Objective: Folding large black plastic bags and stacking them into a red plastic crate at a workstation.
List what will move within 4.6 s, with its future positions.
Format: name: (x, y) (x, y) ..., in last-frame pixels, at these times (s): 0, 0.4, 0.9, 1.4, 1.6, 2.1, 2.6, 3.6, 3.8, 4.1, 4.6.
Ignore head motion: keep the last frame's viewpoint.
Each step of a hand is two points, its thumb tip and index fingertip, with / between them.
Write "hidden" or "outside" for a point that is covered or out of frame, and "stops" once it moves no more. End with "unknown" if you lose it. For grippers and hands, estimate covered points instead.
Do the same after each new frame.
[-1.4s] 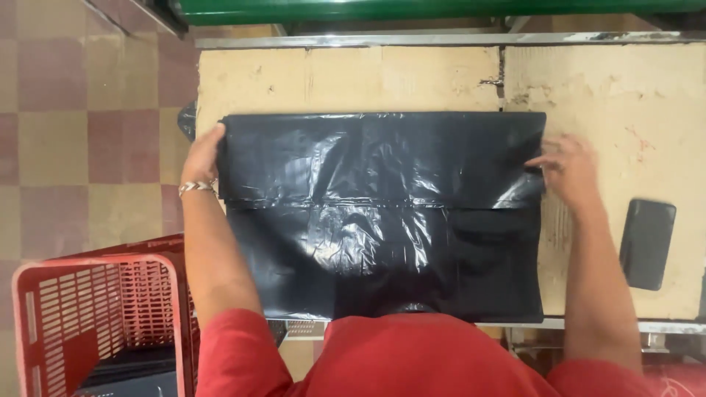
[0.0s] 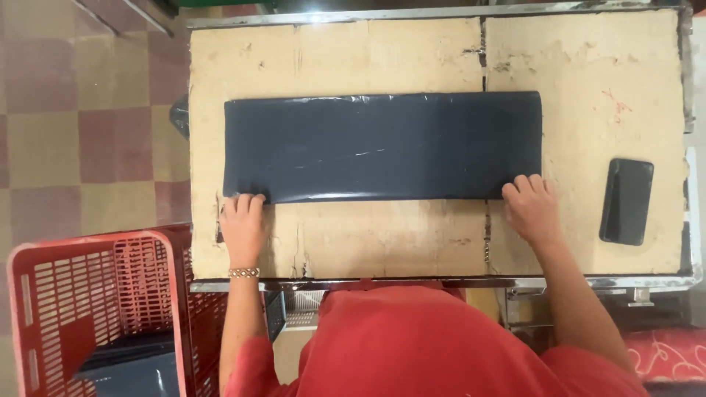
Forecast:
large black plastic bag: (383, 148) (382, 144) (384, 145) (384, 138) (381, 143) (396, 181) (470, 163) (487, 190) (483, 191) (479, 184) (493, 233)
left hand: (262, 207)/(264, 197) (386, 186)/(383, 157) (349, 143)/(335, 114) (287, 129)/(253, 103) (288, 190)/(272, 161) (362, 247)/(357, 242) (387, 167)/(385, 173) (430, 210)/(425, 196) (459, 228)/(454, 197) (459, 225)/(451, 194) (472, 178)/(460, 163)
right hand: (510, 197)/(513, 198) (372, 189)/(378, 149) (419, 137)/(447, 101) (471, 119)/(500, 89) (513, 133)/(546, 116) (354, 251)/(354, 232) (461, 221)/(461, 219) (478, 242)/(505, 215) (459, 255)/(479, 221) (451, 262)/(461, 220) (503, 193)/(542, 164)

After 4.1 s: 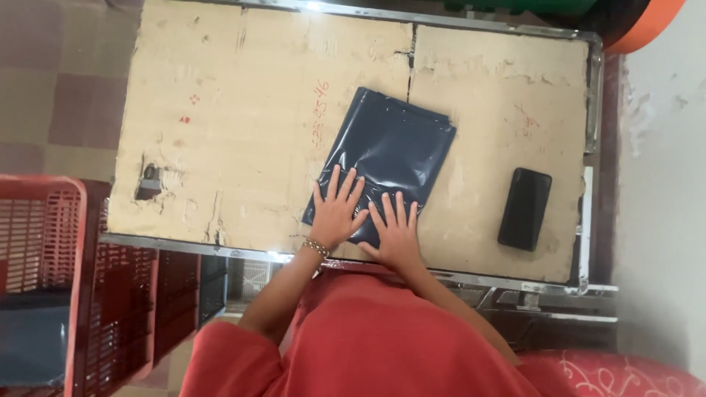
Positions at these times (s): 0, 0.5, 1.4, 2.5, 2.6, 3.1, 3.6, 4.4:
large black plastic bag: (382, 168) (381, 191) outside (44, 353) (49, 351) (39, 358) (35, 359) (14, 330)
left hand: (367, 209)/(363, 178) (373, 159)/(364, 144) outside outside outside outside outside (261, 223)/(252, 206)
right hand: (358, 245)/(370, 204) (418, 187)/(455, 163) (9, 328)/outside (97, 348)/(52, 349) (101, 347)/(62, 346) (75, 355)/(46, 349) (71, 299)/(54, 291) (394, 212)/(405, 195)

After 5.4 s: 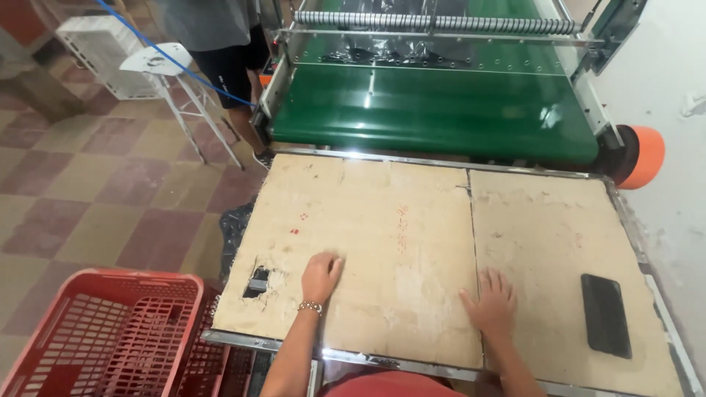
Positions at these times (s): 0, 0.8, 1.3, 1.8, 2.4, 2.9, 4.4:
large black plastic bag: hidden hidden hidden hidden (396, 30) (396, 30) (331, 306)
left hand: (340, 257)/(337, 261) (337, 261)/(332, 268) (336, 260)/(330, 268) (336, 259)/(330, 268) (365, 210)/(363, 217) (379, 151)/(386, 156) (250, 368)/(250, 369)
right hand: (461, 290)/(483, 267) (458, 290)/(482, 267) (458, 290)/(482, 267) (460, 288)/(482, 265) (460, 289)/(482, 266) (460, 292)/(480, 276) (493, 352)/(518, 334)

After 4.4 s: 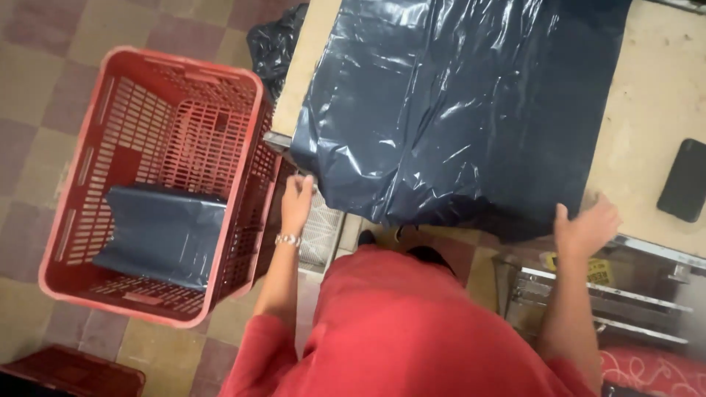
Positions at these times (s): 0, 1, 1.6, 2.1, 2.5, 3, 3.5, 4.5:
large black plastic bag: (458, 110) (438, 117) (429, 114) (460, 101) (489, 97) (567, 118) (570, 34) outside
left hand: (313, 181)/(310, 184) (334, 167)/(330, 157) (316, 159)/(305, 162) (302, 154)/(301, 155) (295, 145)/(287, 151) (271, 196)/(279, 189) outside (341, 90)/(327, 98)
right hand: (556, 206)/(593, 193) (370, 196)/(379, 188) (361, 200)/(361, 195) (488, 227)/(488, 225) (562, 217)/(575, 233) (654, 309)/(667, 297) outside (606, 152)/(609, 160)

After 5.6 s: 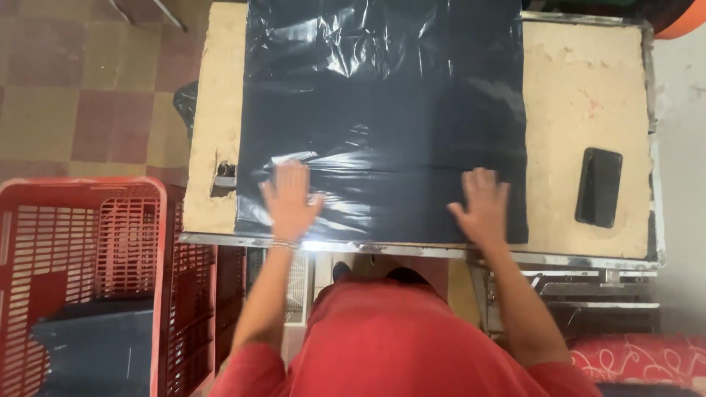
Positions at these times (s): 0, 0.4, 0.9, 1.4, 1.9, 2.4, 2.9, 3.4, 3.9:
large black plastic bag: (383, 119) (384, 119) (387, 108) (393, 107) (386, 147) (383, 146) (396, 149) (399, 117) (387, 142)
left hand: (321, 195)/(305, 161) (344, 133)/(329, 101) (346, 62)/(331, 32) (355, 64)/(353, 42) (274, 91)/(259, 97) (357, 83)/(353, 54) (266, 57)/(268, 50) (240, 110)/(250, 104) (308, 188)/(308, 169)
right hand: (451, 203)/(466, 171) (424, 141)/(437, 107) (456, 36)/(471, 11) (502, 7)/(516, 0) (513, 84)/(501, 91) (398, 85)/(402, 59) (496, 58)/(504, 52) (559, 129)/(555, 129) (473, 195)/(477, 189)

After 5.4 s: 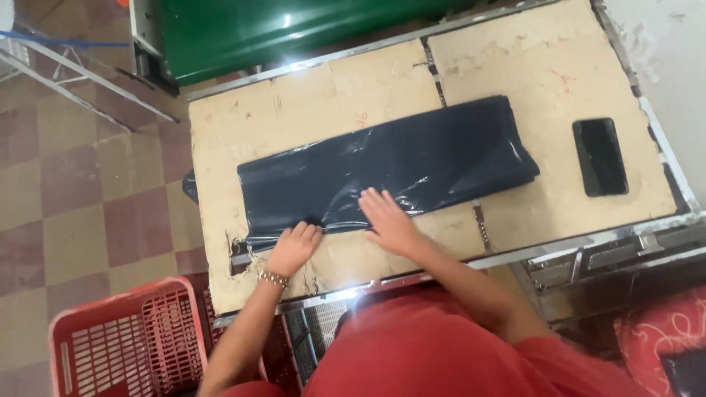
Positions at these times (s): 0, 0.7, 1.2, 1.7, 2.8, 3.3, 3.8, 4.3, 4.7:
large black plastic bag: (388, 169) (457, 181) (460, 196) (467, 201) (347, 293) outside outside outside outside
left hand: (315, 240)/(321, 232) (378, 195)/(382, 197) (399, 225)/(397, 228) (455, 233)/(434, 206) (298, 387)/(272, 385) outside outside outside outside
right hand: (367, 234)/(360, 200) (468, 229)/(448, 230) (500, 242)/(501, 241) (469, 278)/(463, 232) (377, 239)/(363, 213) outside outside outside outside

